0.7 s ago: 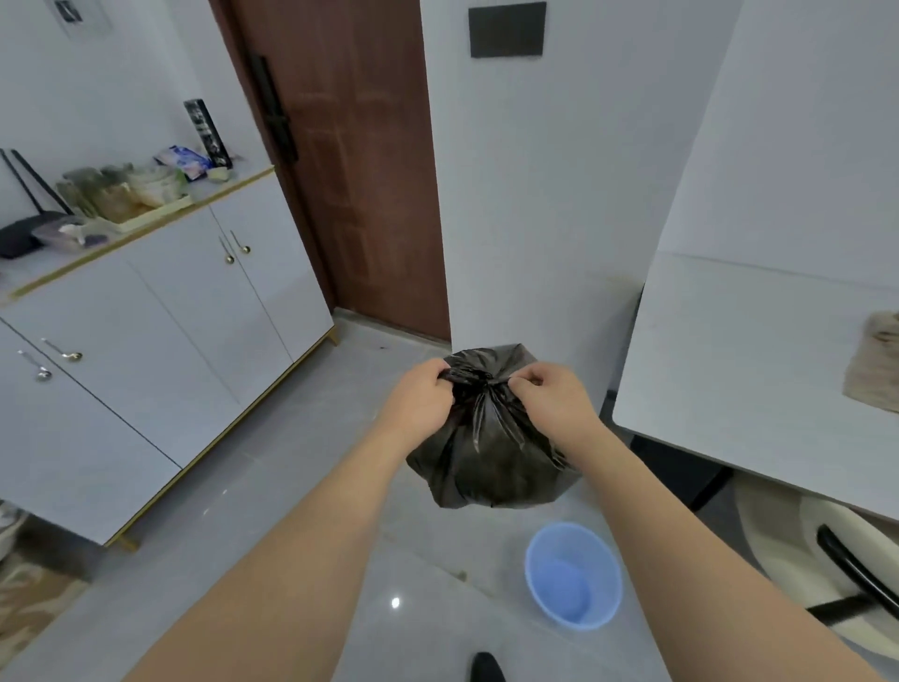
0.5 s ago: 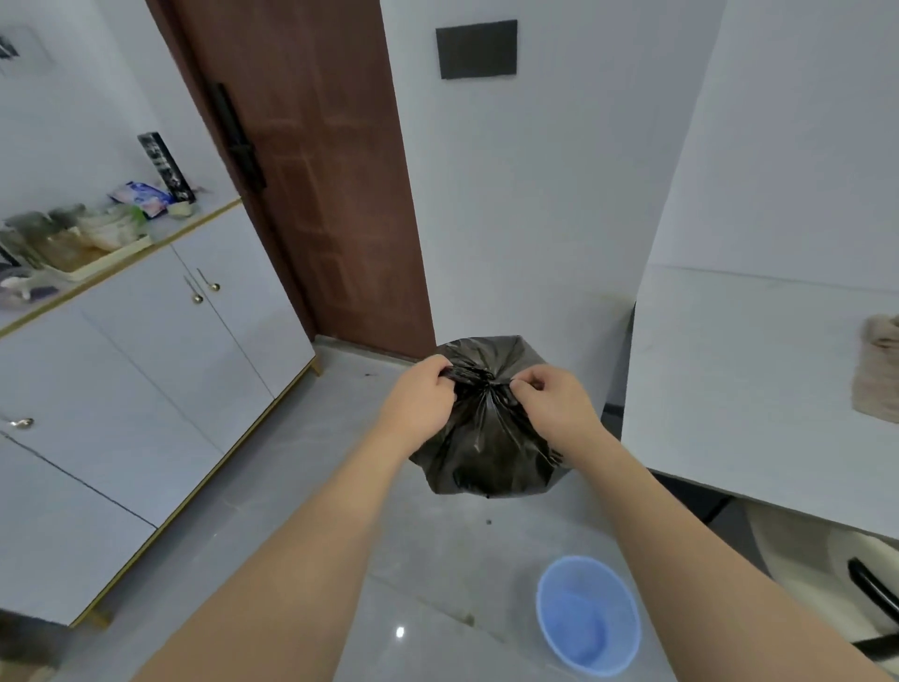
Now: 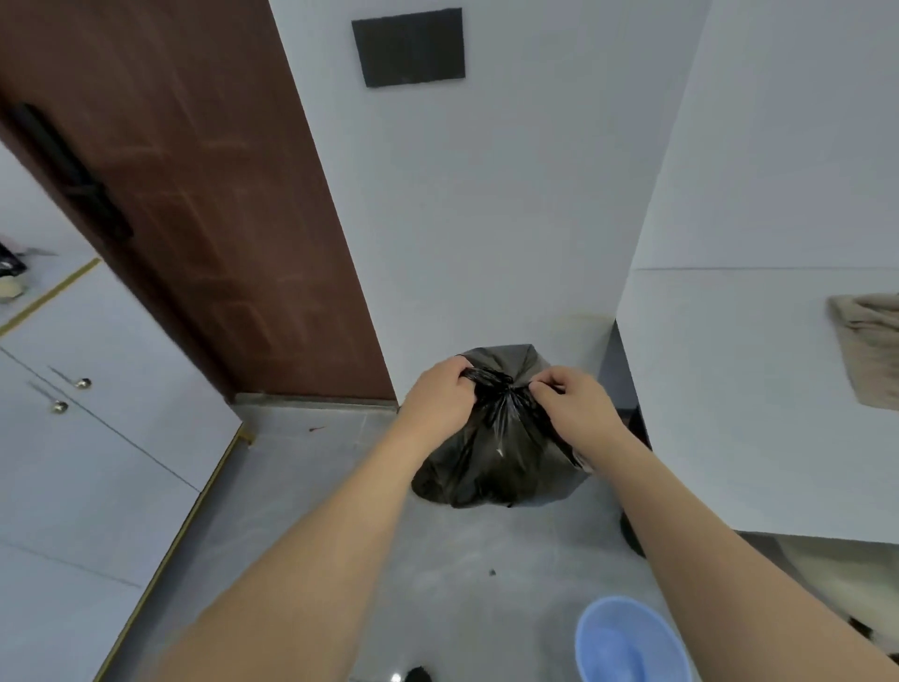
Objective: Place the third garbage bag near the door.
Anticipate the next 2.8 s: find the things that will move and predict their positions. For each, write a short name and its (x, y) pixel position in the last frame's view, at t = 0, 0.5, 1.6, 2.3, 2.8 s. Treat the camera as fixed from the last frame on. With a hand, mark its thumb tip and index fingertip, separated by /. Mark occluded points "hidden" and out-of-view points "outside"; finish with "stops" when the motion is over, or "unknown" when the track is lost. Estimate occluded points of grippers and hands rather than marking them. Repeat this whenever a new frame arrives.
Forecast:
tied black garbage bag: (501, 432) (465, 384) (500, 528) (543, 480) (541, 483)
left hand: (462, 375)/(480, 380) (443, 345)/(455, 355) (494, 499)/(496, 502) (533, 466)/(536, 469) (531, 464)/(532, 456)
right hand: (534, 381)/(526, 390) (495, 350)/(488, 356) (513, 503)/(513, 508) (557, 471)/(553, 475) (558, 470)/(563, 462)

